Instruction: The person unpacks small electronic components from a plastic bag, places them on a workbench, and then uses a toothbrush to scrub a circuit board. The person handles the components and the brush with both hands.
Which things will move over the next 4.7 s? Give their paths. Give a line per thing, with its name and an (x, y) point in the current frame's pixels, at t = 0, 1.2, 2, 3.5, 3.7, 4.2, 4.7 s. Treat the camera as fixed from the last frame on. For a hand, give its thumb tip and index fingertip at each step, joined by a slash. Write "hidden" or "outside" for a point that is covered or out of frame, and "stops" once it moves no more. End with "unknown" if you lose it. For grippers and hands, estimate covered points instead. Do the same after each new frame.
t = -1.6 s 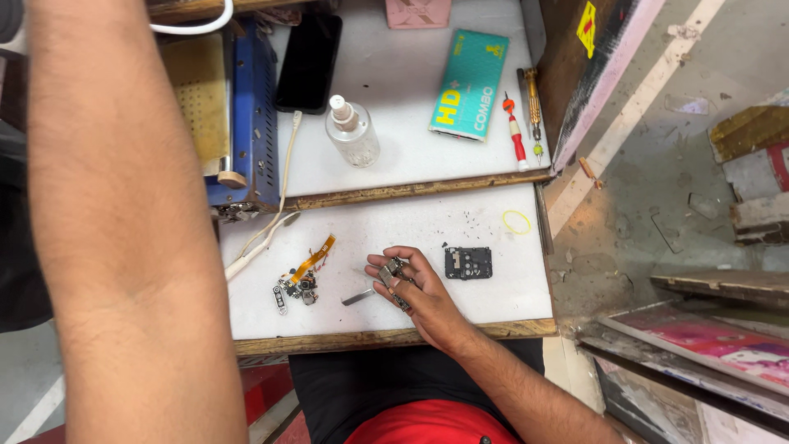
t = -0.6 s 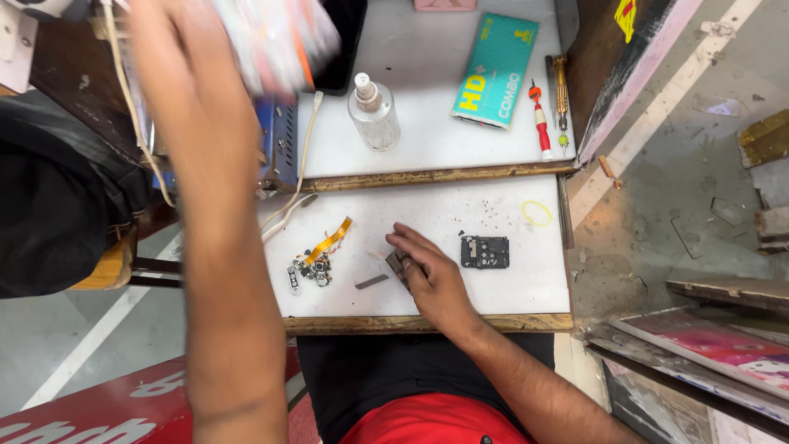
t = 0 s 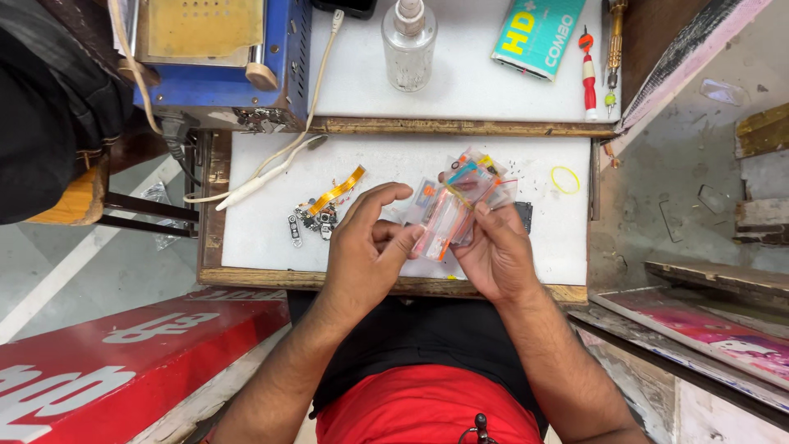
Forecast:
bundle of colorful plastic packets: (461, 205) (463, 169) (443, 227) (449, 242) (446, 228) (393, 229) (411, 230)
orange-striped plastic packet: hidden (363, 230) (416, 185) (414, 204) (430, 202) hidden hidden
small clear zip bag: hidden hidden (471, 199) (471, 208) (492, 203) (480, 211) (444, 189)
left hand: (410, 228)/(402, 197) (362, 241)/(359, 214) (434, 240)/(434, 222) (436, 253)/(436, 222) (449, 260)/(447, 230) (400, 255)/(377, 205) (418, 246)/(399, 221)
right hand: (483, 206)/(469, 164) (470, 192)/(497, 135) (483, 194)/(491, 194) (474, 211)/(489, 187) (498, 197)/(512, 196) (454, 223)/(455, 211) (432, 238)/(443, 233)

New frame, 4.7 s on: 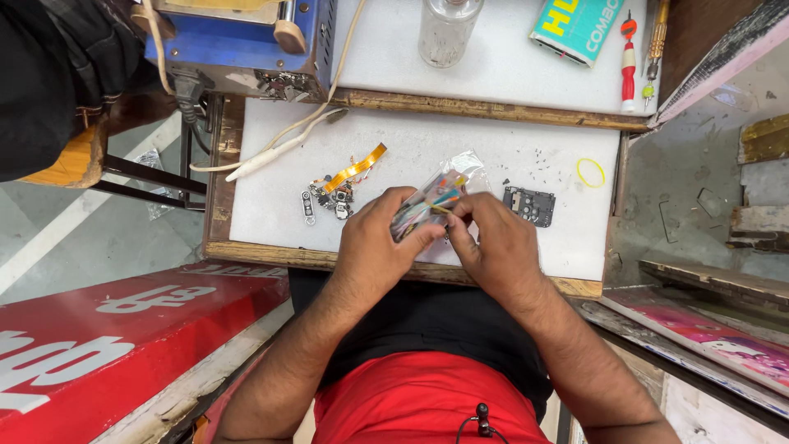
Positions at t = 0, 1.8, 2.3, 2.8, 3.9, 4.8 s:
small clear zip bag: (466, 175) (466, 175) (466, 175) (480, 175) (459, 249) (478, 250)
right hand: (448, 217)/(461, 213) (509, 228)/(506, 211) (527, 218)/(536, 194) (463, 193)/(478, 143) (477, 231)/(474, 193) (484, 234)/(481, 228)

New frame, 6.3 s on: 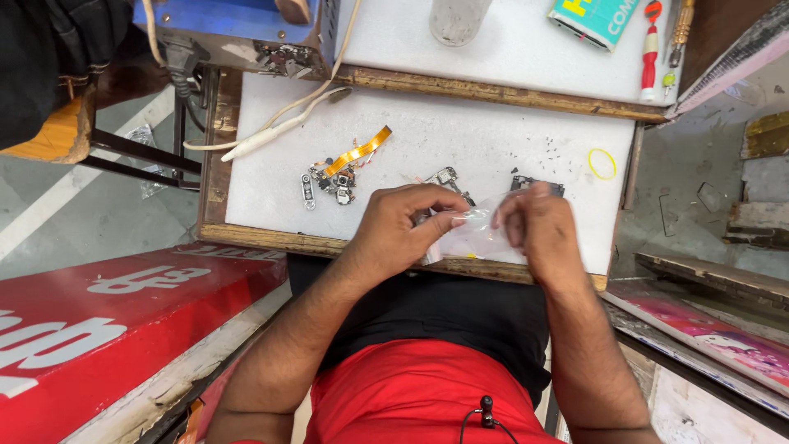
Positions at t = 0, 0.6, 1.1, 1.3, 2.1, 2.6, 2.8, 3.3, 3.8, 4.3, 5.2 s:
small clear zip bag: (475, 234) (480, 212) (492, 200) hidden hidden hidden hidden (492, 172) (485, 157) stops
orange flex cable: (357, 152) (357, 152) (340, 130) (319, 152) (421, 214) (420, 208) (424, 211) (374, 201) (456, 179) (452, 182) hidden
left hand: (461, 217)/(462, 204) (447, 190)/(443, 165) (321, 169)/(320, 153) (321, 156)/(318, 145) (422, 206)/(421, 173) (420, 203)/(426, 177) (420, 201)/(427, 184) (368, 199)/(372, 185) (457, 185)/(459, 165) (458, 191)/(457, 175) (463, 200)/(475, 194)
right hand: (538, 184)/(503, 217) (473, 216)/(479, 166) (463, 219)/(495, 154) (462, 229)/(504, 145) (441, 196)/(432, 183) (435, 200)/(433, 181) (437, 198)/(431, 191) (504, 176)/(494, 146) (468, 202)/(478, 163) (488, 197)/(482, 184) (468, 223)/(488, 183)

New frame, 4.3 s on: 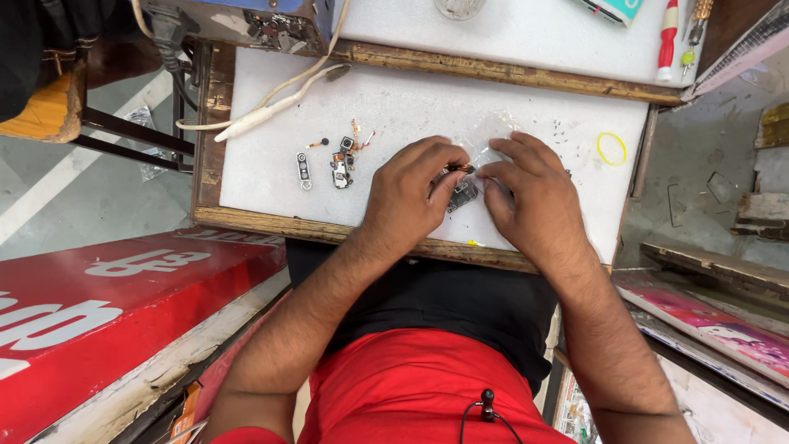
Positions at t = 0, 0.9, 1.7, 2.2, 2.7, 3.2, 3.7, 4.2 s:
small clear zip bag: (491, 143) (494, 147) (491, 147) (489, 150) (494, 158) (494, 188) (496, 187) (481, 206)
orange flex cable: (459, 168) hidden (473, 186) (470, 181) (475, 175) (480, 168) (476, 187) (477, 201)
left hand: (464, 178)/(463, 161) (469, 187)/(481, 182) (462, 196)/(464, 188) (464, 192)/(466, 182) (467, 189)/(476, 171) (471, 194)/(484, 177) (462, 198)/(470, 178) (465, 210)/(459, 196)
right hand: (495, 185)/(488, 171) (473, 211)/(495, 170) (486, 190)/(495, 182) (490, 191)/(495, 185) (487, 191)/(491, 183) (491, 202)/(494, 192) (527, 187)/(520, 161) (553, 196)/(506, 201)

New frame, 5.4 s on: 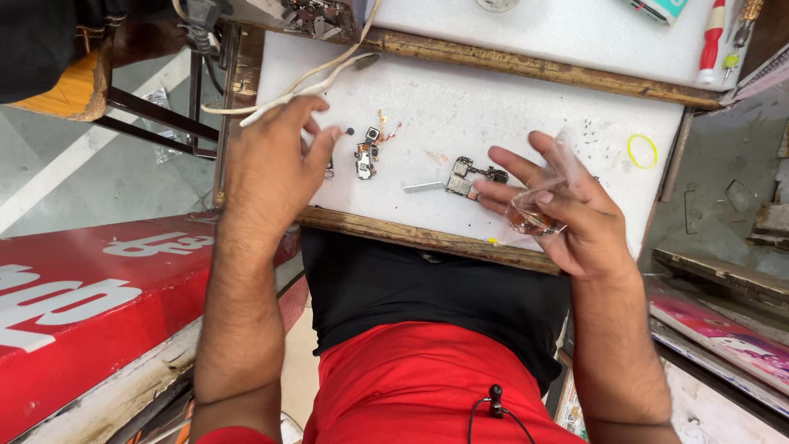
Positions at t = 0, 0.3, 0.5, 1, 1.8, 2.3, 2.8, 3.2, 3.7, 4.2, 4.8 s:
small clear zip bag: (545, 191) (561, 179) (551, 186) (491, 205) (505, 201) (516, 195) (508, 206) (510, 210) (511, 203) (509, 201) (503, 206)
orange flex cable: (534, 224) (527, 216) (528, 223) (488, 229) (502, 232) (508, 225) (508, 232) stops
silver and black phone module: (365, 163) (366, 162) (368, 162) (431, 192) (487, 185) (503, 198) (501, 205) hidden hidden hidden hidden
small square camera module: (372, 134) (372, 134) (372, 134) (372, 134) (374, 131) (375, 129) (382, 130) (492, 189) (496, 187) (492, 186) (489, 191)
left hand: (340, 136)/(327, 112) (381, 175)/(351, 157) (377, 174)/(357, 159) (448, 212)/(444, 188) (479, 158)/(501, 143) (388, 165)/(388, 128) (399, 144)/(404, 124) (486, 159)/(518, 129) (377, 164)/(396, 132) (390, 162)/(402, 133) (385, 154)/(384, 138)
right hand: (547, 197)/(532, 145) (554, 190)/(540, 133) (556, 192)/(525, 141) (508, 182)/(469, 179) (557, 181)/(488, 152) (577, 170)/(506, 141) (565, 164)/(488, 146) (560, 162)/(484, 154) (567, 167)/(488, 146) (561, 160)/(484, 145) (560, 163)/(479, 151)

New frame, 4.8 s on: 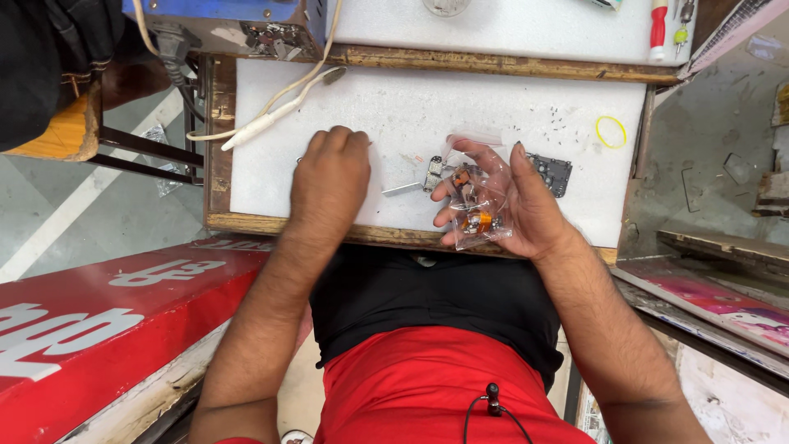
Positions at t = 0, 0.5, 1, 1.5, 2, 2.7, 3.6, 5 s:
small clear zip bag: (477, 192) (478, 200) (482, 195) (478, 191) (473, 196) (480, 197) (482, 202) (457, 165)
orange flex cable: (481, 220) (479, 221) (485, 222) (483, 217) (481, 223) (485, 223) (482, 226) (455, 179)
oblong camera lens cover: (302, 168) (302, 168) hidden hidden hidden (378, 110) (482, 166) (482, 169)
left hand: (361, 155)/(359, 139) (453, 173)/(462, 148) (329, 156)/(319, 129) (334, 169)/(339, 152) (357, 172)/(351, 163) (378, 137)/(377, 115) (471, 155)/(475, 143) (459, 152)/(455, 131)
right hand: (524, 144)/(451, 142) (516, 143)/(448, 150) (529, 143)/(450, 145) (529, 145)/(453, 146) (522, 146)/(447, 150) (530, 147)/(452, 150) (541, 158)/(450, 152) (476, 179)/(463, 150)

